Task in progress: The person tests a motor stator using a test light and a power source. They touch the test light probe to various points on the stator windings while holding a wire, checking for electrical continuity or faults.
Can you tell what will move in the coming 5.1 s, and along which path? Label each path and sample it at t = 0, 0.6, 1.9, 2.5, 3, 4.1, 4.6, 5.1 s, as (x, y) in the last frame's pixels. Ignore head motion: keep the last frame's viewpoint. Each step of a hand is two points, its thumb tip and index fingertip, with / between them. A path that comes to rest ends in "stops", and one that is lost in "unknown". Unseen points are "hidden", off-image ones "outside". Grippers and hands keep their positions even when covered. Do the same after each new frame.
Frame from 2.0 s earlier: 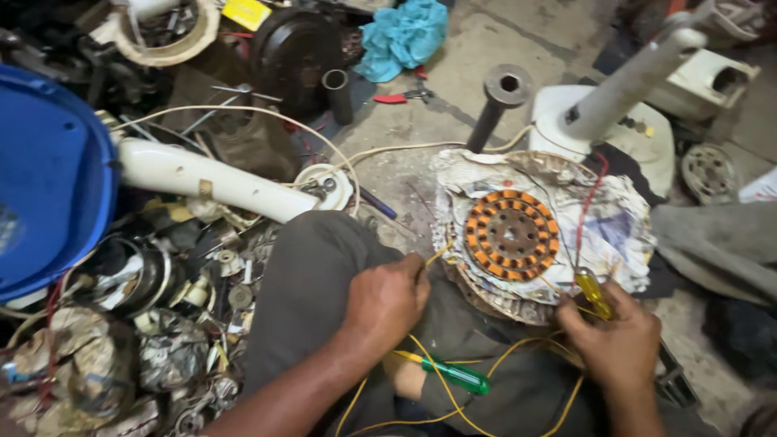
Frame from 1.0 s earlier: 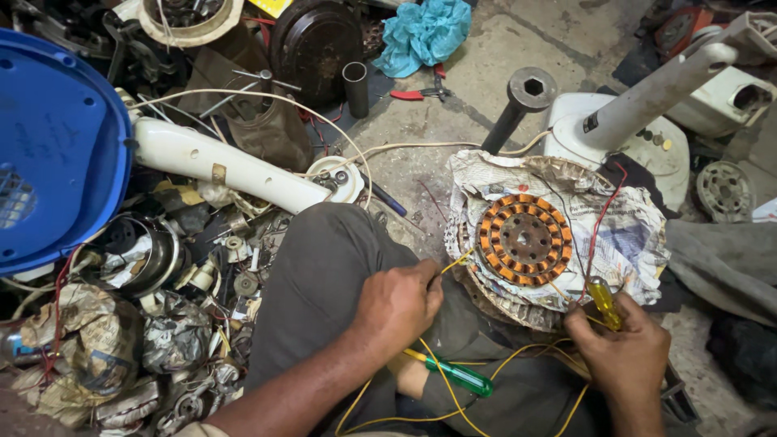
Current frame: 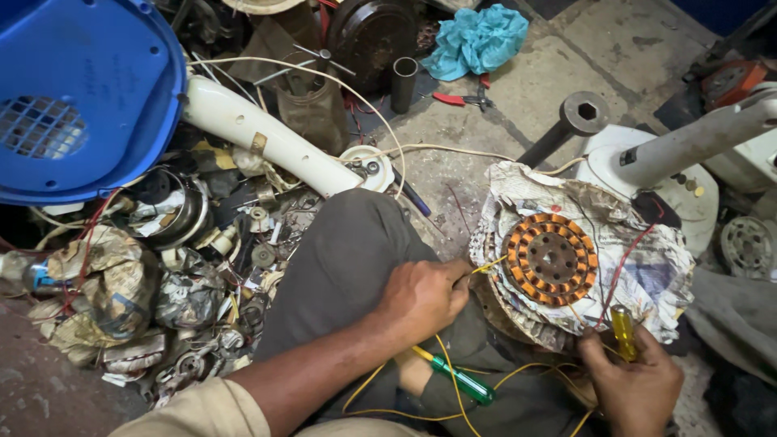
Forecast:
yellow-handled tester screwdriver: (623, 331) (609, 334) (606, 329) (607, 332) (603, 325) (604, 319) (617, 320) (619, 321)
yellow test lead wire: (478, 269) (468, 272) (459, 273) (459, 275) (456, 271) (457, 272) (454, 272) (452, 267)
yellow test lead wire: (585, 330) (580, 336) (577, 326) (576, 327) (574, 318) (573, 322) (579, 309) (584, 309)
left hand: (465, 287)/(464, 276) (460, 284)/(458, 279) (446, 286)/(448, 274) (444, 288)/(446, 276) (443, 285)/(444, 272) (443, 285)/(444, 274) (442, 283)/(444, 271) (437, 280)/(438, 269)
right hand: (589, 334)/(608, 320) (581, 335)/(597, 325) (582, 330)/(592, 324) (582, 332)/(592, 330) (582, 326)/(595, 331) (579, 326)/(600, 319) (587, 320)/(592, 314) (593, 320)/(598, 313)

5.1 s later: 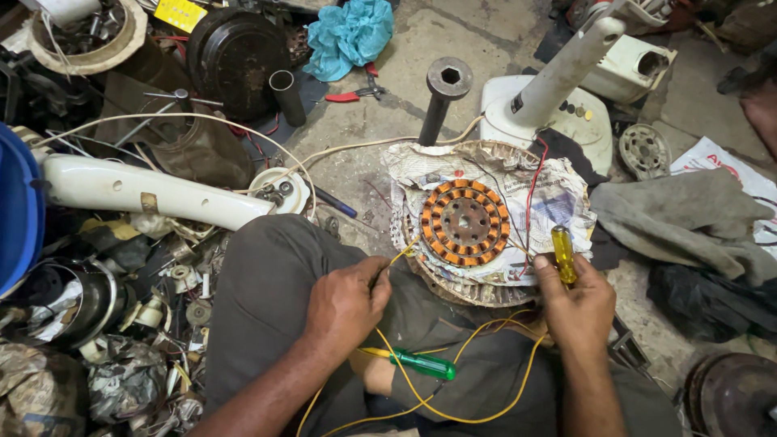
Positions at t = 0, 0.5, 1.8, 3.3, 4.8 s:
yellow-handled tester screwdriver: (563, 254) (551, 254) (549, 259) (460, 290) (587, 283)
yellow test lead wire: (397, 257) (394, 257) (395, 256) (420, 267) (357, 196)
yellow test lead wire: (532, 254) (525, 259) (528, 263) (428, 281) (356, 187)
black stator lead wire: (503, 197) (503, 197) (503, 197) (503, 197) (509, 213)
left hand: (387, 275)/(386, 264) (386, 274)/(384, 263) (390, 270)/(389, 262) (423, 279)/(444, 286) (359, 205)/(370, 203)
right hand: (541, 261)/(545, 253) (531, 261)/(539, 252) (534, 266)/(546, 254) (439, 289)/(436, 286) (535, 263)/(537, 267)

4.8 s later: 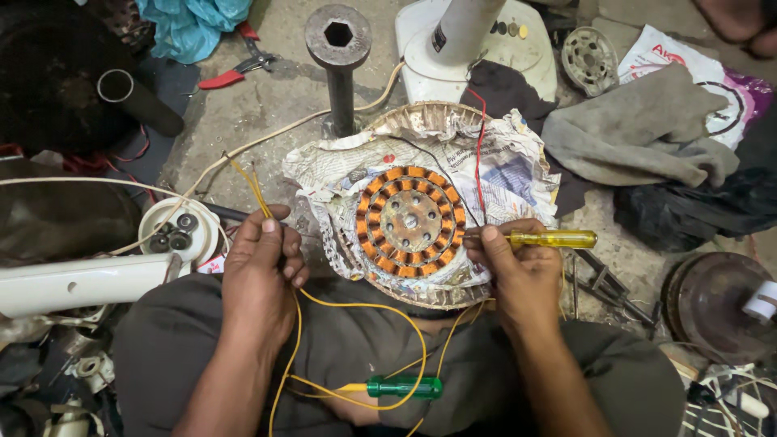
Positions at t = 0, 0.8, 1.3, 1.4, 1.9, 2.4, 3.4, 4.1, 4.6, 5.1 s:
yellow-handled tester screwdriver: (549, 239) (547, 238) (549, 240) (547, 240) (549, 240) (548, 239) (404, 307) (567, 219) (563, 224) (559, 229)
yellow test lead wire: (266, 210) (267, 208) (268, 210) (267, 210) (268, 210) (268, 210) (346, 273) stops
yellow test lead wire: (260, 200) (263, 199) (264, 200) (263, 200) (264, 200) (264, 200) (366, 320) (521, 216) (512, 222) (505, 232)
red stator lead wire: (478, 160) (477, 161) (479, 161) (478, 161) (479, 161) (479, 161) (467, 174) stops
left hand: (272, 221)/(285, 214) (273, 221)/(285, 213) (275, 221)/(287, 213) (275, 221)/(287, 213) (275, 221)/(288, 213) (274, 222)/(288, 213) (347, 293)/(362, 280) (344, 308)/(340, 294) (338, 301)/(336, 291) (341, 301)/(337, 288)
right hand: (490, 230)/(494, 232) (489, 232)/(492, 233) (492, 230)/(496, 231) (489, 231)/(493, 233) (492, 232)/(494, 233) (491, 231)/(493, 234) (378, 320)/(372, 300) (532, 228)/(533, 226) (527, 230)/(529, 230) (520, 234)/(525, 236)

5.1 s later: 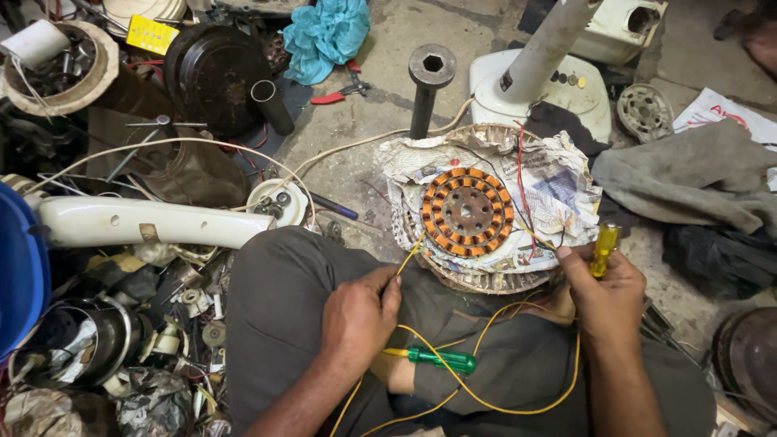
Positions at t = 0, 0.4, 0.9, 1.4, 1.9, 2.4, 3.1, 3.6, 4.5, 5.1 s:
yellow-handled tester screwdriver: (603, 250) (585, 251) (588, 259) (590, 256) (588, 256) (589, 256) (589, 259) (593, 257) (589, 258) (589, 268)
yellow test lead wire: (551, 248) (543, 252) (545, 255) (543, 253) (543, 252) (542, 250) (542, 252) (545, 250) (543, 251) (539, 262)
right hand: (565, 251)/(571, 254) (552, 257)/(558, 256) (551, 258)/(564, 246) (553, 257)/(564, 248) (552, 258)/(563, 246) (552, 257)/(564, 240) (552, 259)/(560, 250) (556, 258)/(565, 254) (553, 256)/(563, 252) (548, 268)/(556, 266)

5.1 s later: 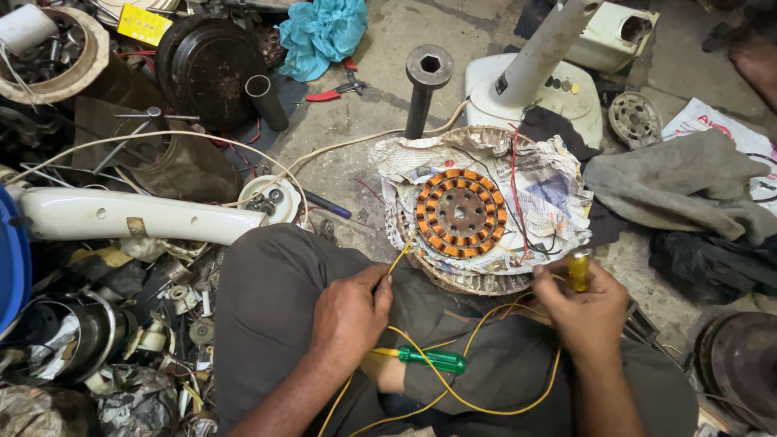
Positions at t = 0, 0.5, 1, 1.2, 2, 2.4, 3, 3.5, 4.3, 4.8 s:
right hand: (539, 270)/(546, 269) (533, 275)/(539, 272) (546, 263)/(554, 257) stops

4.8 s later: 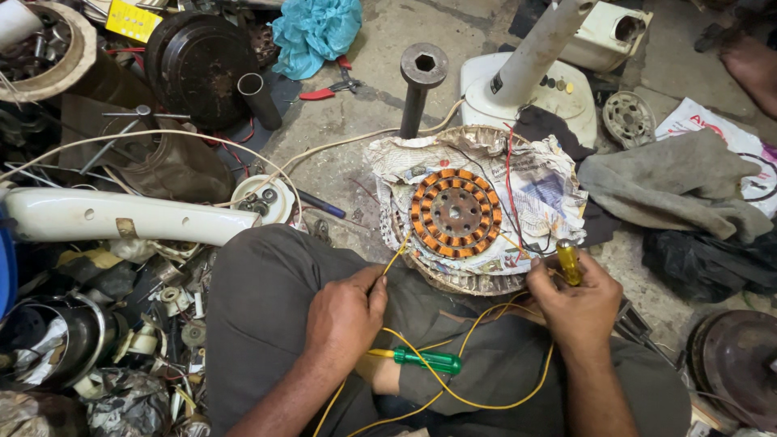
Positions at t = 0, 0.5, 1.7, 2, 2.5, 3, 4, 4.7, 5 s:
yellow test lead wire: (391, 262) (391, 264) (391, 263) (390, 263) (390, 263) (391, 263) (411, 277) (400, 264) (393, 264)
yellow test lead wire: (528, 255) (527, 257) (520, 266) stops
left hand: (383, 281)/(381, 271) (384, 282)/(384, 272) (384, 281)/(382, 270) (384, 281)/(382, 270) (384, 281)/(382, 270) (384, 281)/(382, 270) (398, 298)/(398, 284) (392, 284)/(391, 274) (386, 283)/(385, 271)
right hand: (537, 262)/(545, 253) (534, 263)/(542, 252) (530, 272)/(537, 272) stops

